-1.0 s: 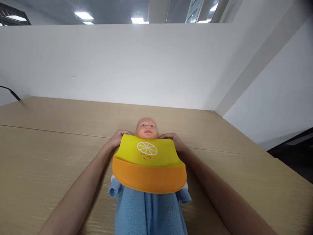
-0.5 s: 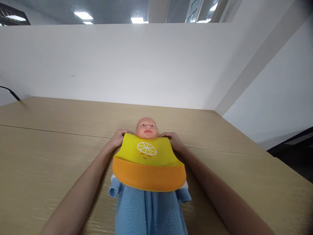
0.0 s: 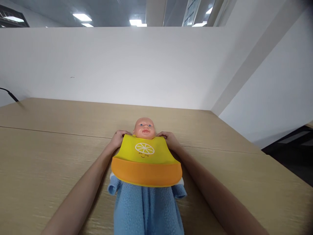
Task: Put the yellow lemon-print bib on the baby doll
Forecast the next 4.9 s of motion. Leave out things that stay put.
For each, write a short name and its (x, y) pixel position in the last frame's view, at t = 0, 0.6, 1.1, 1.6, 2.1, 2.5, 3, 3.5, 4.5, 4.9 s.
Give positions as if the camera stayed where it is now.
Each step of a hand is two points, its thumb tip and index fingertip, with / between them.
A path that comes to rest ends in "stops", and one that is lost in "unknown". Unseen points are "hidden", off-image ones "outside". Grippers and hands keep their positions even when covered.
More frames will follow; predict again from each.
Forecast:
left hand: (130, 139)/(132, 139) (122, 142)/(124, 140) (111, 172)/(115, 168) unknown
right hand: (159, 140)/(156, 139) (165, 144)/(163, 141) (175, 175)/(172, 171) (180, 203)/(177, 199) (179, 202)/(176, 199) (180, 204)/(177, 201) (182, 187)/(176, 182) (175, 153)/(170, 151) unknown

